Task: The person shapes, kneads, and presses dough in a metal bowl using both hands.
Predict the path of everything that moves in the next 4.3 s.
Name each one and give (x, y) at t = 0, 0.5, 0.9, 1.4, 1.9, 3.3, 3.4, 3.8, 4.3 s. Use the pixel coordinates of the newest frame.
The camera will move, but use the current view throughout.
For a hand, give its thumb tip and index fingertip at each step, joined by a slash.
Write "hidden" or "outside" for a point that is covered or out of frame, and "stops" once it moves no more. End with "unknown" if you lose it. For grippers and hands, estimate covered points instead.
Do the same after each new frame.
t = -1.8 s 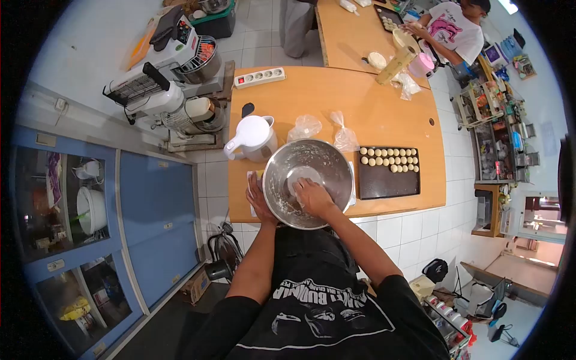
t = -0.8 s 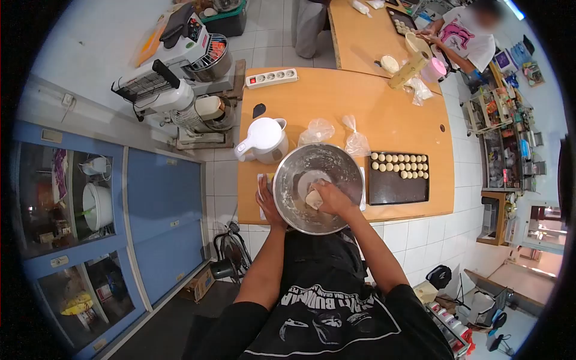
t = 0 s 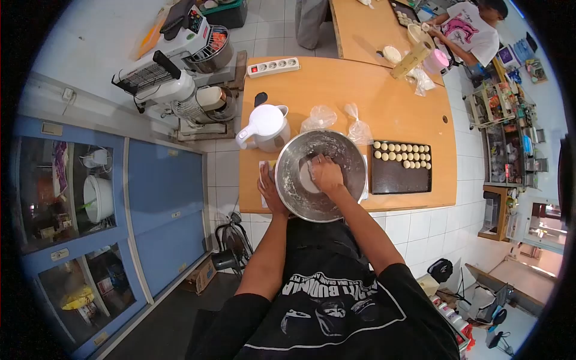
pale dough lump: (318, 170) (315, 174) (314, 175) (323, 167) (324, 172) (317, 162) (317, 162) (315, 168) (311, 180)
right hand: (311, 166)/(317, 164) (311, 178)/(315, 166) (305, 173)/(309, 170) (319, 167)/(322, 156) (321, 179)/(318, 165) (321, 177)/(317, 158) (319, 177)/(315, 158) (318, 170)/(320, 160) (315, 196)/(310, 178)

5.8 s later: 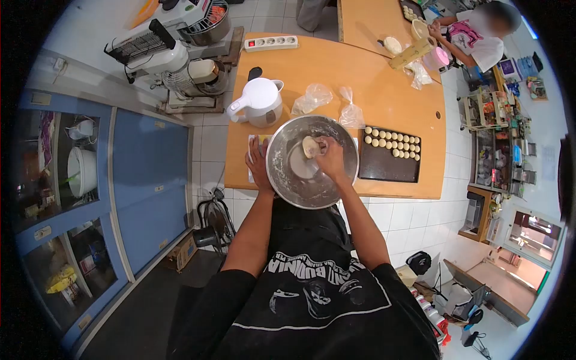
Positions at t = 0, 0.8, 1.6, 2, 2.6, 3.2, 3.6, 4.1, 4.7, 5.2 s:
pale dough lump: (311, 147) (315, 163) (320, 163) (319, 160) (315, 163) (311, 158) (301, 165) (300, 159) (306, 151) (314, 152)
right hand: (311, 155)/(313, 142) (321, 174)/(320, 154) (320, 173)/(325, 154) (321, 165)/(325, 152) (317, 169)/(318, 151) (316, 163)/(313, 146) (304, 174)/(301, 154) (306, 171)/(304, 153) (312, 166)/(311, 142) (319, 146)/(309, 142)

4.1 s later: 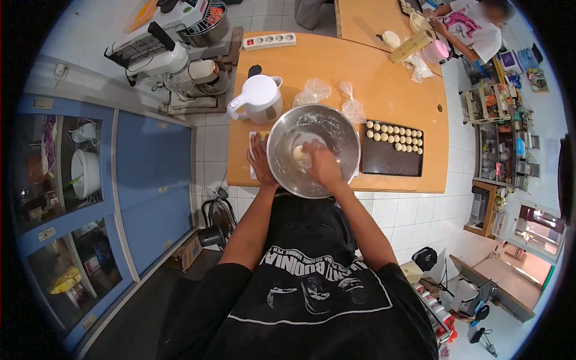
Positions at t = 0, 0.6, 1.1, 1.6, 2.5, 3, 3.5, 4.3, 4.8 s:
pale dough lump: (301, 154) (307, 146) (314, 146) (323, 144) (322, 146) (319, 153) (318, 153) (324, 146) (322, 150)
right hand: (307, 166)/(304, 148) (314, 161)/(312, 136) (319, 140)/(309, 136) (330, 129)/(319, 124) (326, 129)/(315, 126) (323, 135)/(320, 143) (320, 136)/(314, 135) (325, 135)/(314, 136) (323, 128)/(324, 144)

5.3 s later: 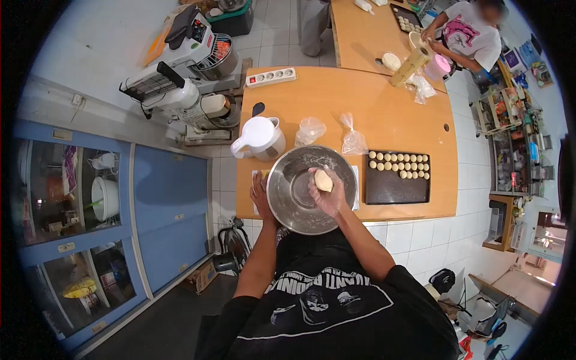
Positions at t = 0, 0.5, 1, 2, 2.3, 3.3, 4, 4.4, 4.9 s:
pale dough lump: (323, 181) (317, 182) (311, 177) (305, 193) (302, 187) (302, 188) (308, 199) stops
right hand: (327, 169)/(313, 169) (315, 160)/(318, 177) (315, 162)/(303, 165) (298, 200)/(297, 189) (290, 193)/(295, 181) (289, 186)/(295, 181) (315, 200)/(309, 185) (316, 190)/(312, 177) (316, 196)/(310, 188)

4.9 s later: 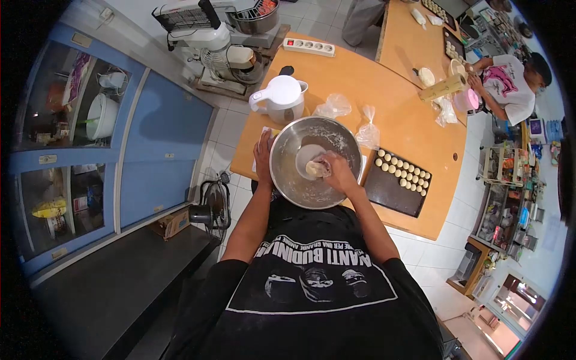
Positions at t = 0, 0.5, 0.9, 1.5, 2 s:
right hand: (321, 171)/(317, 161) (311, 179)/(312, 164) (314, 173)/(311, 161) (313, 172)/(313, 154) (319, 162)/(318, 154)

